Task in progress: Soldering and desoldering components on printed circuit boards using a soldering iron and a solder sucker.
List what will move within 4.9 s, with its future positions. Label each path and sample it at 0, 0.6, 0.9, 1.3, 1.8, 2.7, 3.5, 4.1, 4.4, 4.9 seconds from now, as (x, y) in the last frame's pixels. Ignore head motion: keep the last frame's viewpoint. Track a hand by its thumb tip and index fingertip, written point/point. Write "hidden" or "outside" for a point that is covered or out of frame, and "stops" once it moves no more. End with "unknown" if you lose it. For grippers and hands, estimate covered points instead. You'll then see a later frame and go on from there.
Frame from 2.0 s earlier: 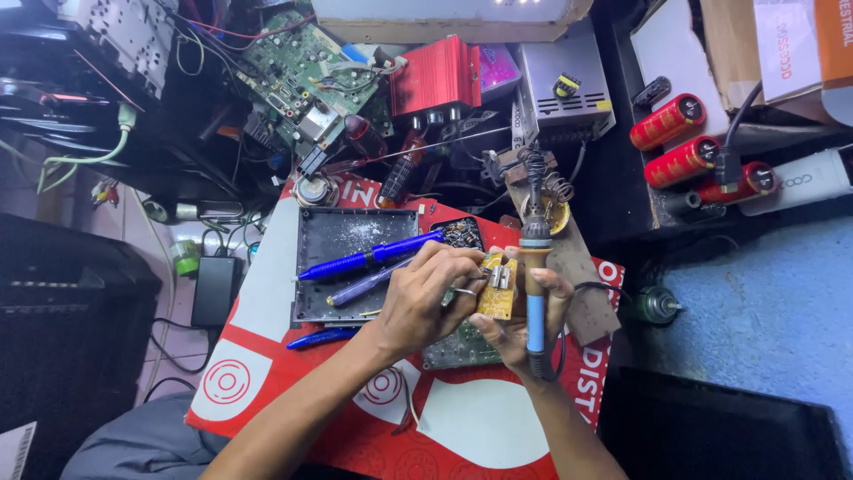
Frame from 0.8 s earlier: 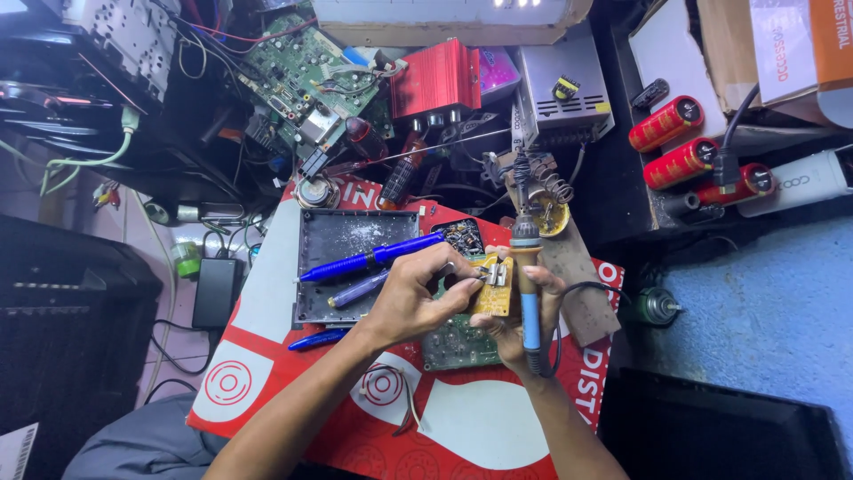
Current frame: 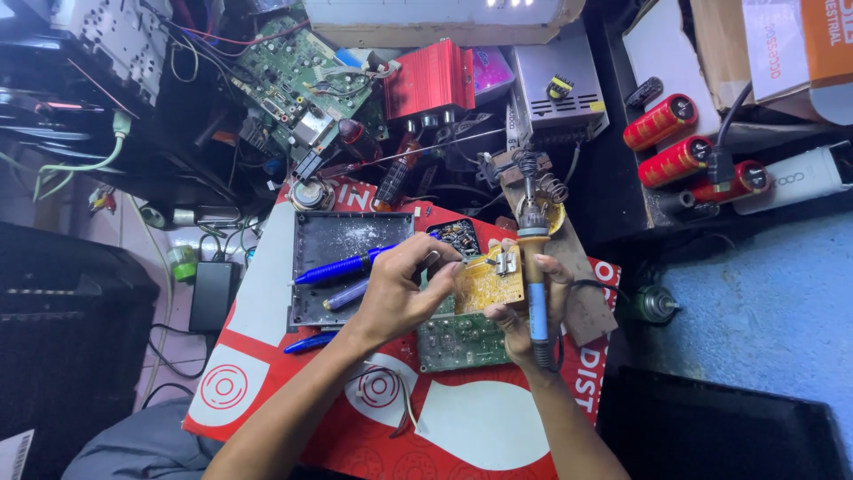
small green and yellow circuit board: (489, 283) (484, 281) (487, 282) (488, 282) (492, 281) (470, 265) (458, 255) (425, 224) stops
soldering iron with blue handle: (534, 271) (527, 266) (524, 269) (520, 268) (527, 269) (517, 271) (514, 277) (535, 290) (518, 297) (506, 297)
left hand: (460, 264)/(462, 258) (450, 254)/(459, 245) (465, 276)/(471, 261) (469, 279)/(477, 262) (479, 303)/(484, 262) (464, 299)/(467, 251) (453, 265)/(459, 255) (407, 220)/(422, 223) (401, 215)/(418, 217) (402, 216)/(422, 215)
right hand: (483, 305)/(536, 261) (487, 307)/(537, 263) (482, 311)/(528, 269) (476, 315)/(525, 266) (478, 312)/(532, 263) (464, 317)/(515, 267) (461, 310)/(509, 274) (534, 303)/(535, 287) (511, 306)/(524, 295) (499, 306)/(510, 301)

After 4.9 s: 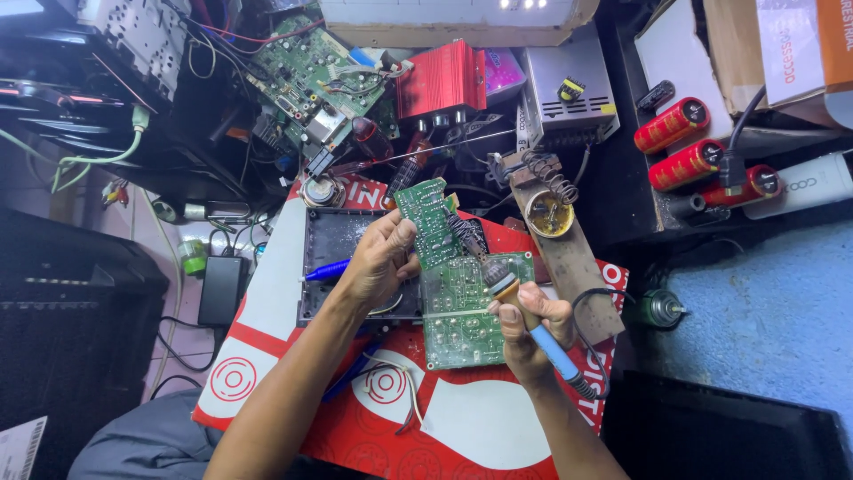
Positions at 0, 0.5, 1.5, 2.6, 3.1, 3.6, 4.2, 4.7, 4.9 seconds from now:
soldering iron with blue handle: (513, 297) (508, 300) (509, 292) (509, 287) (507, 286) (504, 290) (504, 283) (500, 286) (494, 290)
left hand: (412, 214)/(431, 214) (412, 217)/(428, 212) (421, 233)/(423, 221) (399, 214)/(408, 232) (396, 212)/(415, 216) (393, 208)/(408, 225) (406, 196)/(410, 219) (400, 201)/(410, 208) (392, 198)/(401, 212)
right hand: (507, 306)/(517, 301) (502, 309)/(511, 303) (501, 305)/(509, 299) (503, 299)/(510, 292) (500, 300)/(508, 293) (495, 301)/(502, 294) (494, 294)/(501, 287) (491, 296)/(498, 290) (484, 300)/(490, 293)

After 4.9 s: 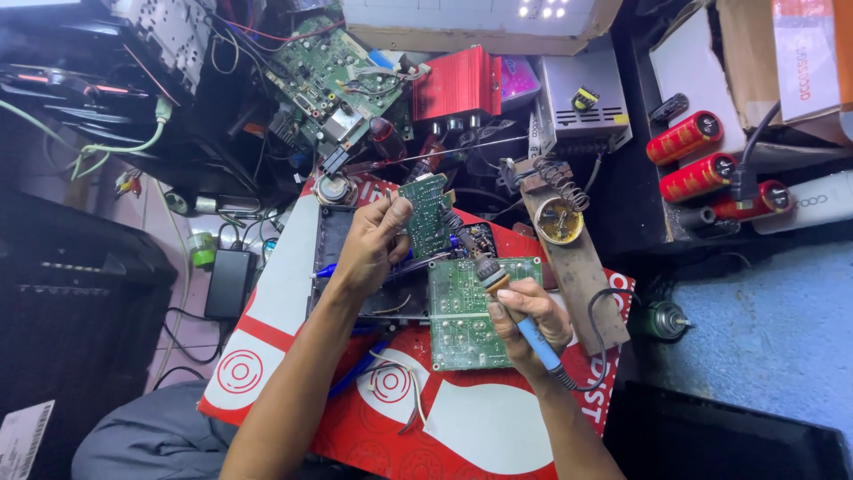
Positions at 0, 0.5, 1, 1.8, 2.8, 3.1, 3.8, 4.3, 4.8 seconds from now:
small green and yellow circuit board: (425, 216) (419, 219) (421, 216) (411, 221) stops
soldering iron with blue handle: (503, 292) (486, 297) (484, 299) (478, 303) (469, 307) (469, 307) (470, 305) (470, 306) (464, 308)
right hand: (492, 302)/(499, 295) (474, 309)/(479, 302) (470, 310)/(473, 303) (467, 318)/(469, 309) (458, 320)/(457, 313) (457, 320)/(456, 313) (458, 319)/(457, 312) (458, 320)/(458, 313) (452, 322)/(450, 316)

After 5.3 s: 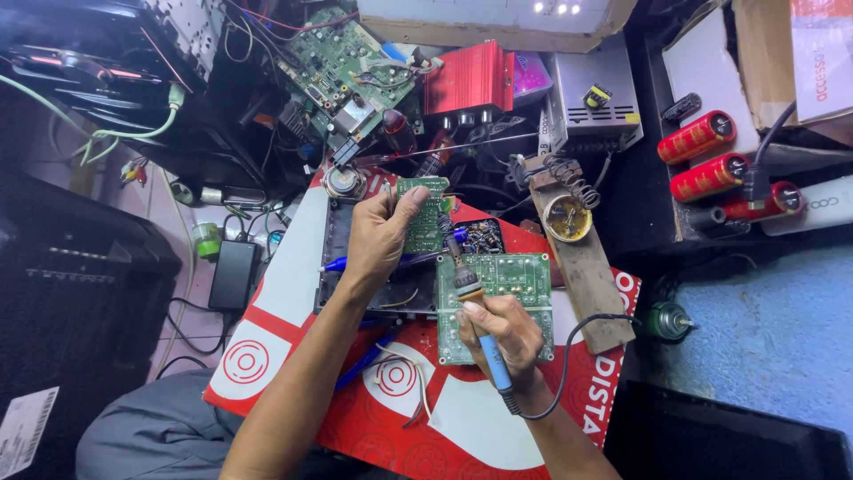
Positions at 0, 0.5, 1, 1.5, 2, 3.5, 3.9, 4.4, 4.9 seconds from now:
right hand: (462, 315)/(463, 306) (459, 316)/(465, 308) (458, 318)/(464, 310) (458, 316)/(462, 309) (460, 315)/(463, 308) (482, 315)/(497, 304) (485, 315)/(501, 306) (474, 314)/(489, 305) (468, 315)/(481, 306)

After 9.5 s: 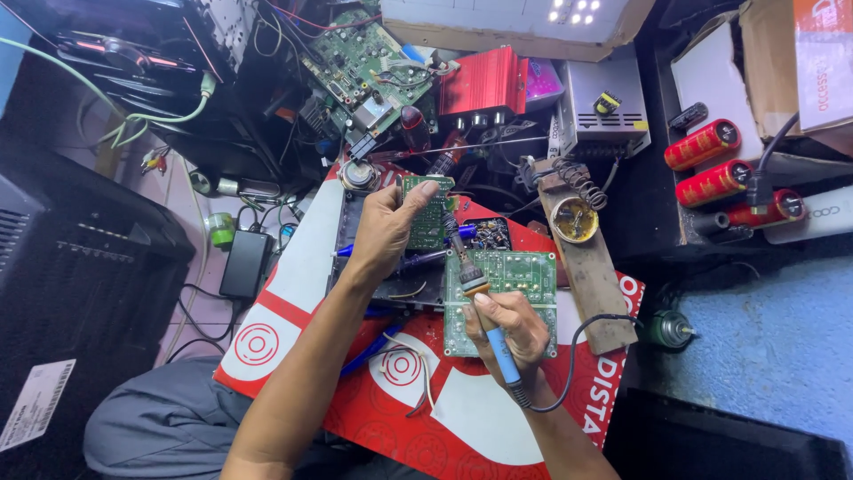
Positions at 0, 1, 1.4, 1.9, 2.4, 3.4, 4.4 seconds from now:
small green and yellow circuit board: (426, 213) (425, 214) (426, 212) (432, 214) (442, 216) stops
soldering iron with blue handle: (480, 297) (479, 300) (482, 297) (492, 290) (503, 288) (500, 284) (495, 290)
left hand: (416, 190)/(417, 201) (426, 189)/(424, 199) (419, 188)/(417, 212) (427, 193)/(432, 196) (438, 198)/(441, 188) (433, 196)/(438, 189) (436, 203)/(440, 190)
right hand: (469, 310)/(476, 297) (465, 313)/(471, 302) (470, 309)/(476, 298) (480, 303)/(492, 291) (496, 299)/(508, 290) (489, 295)/(503, 288) (481, 300)/(493, 291)

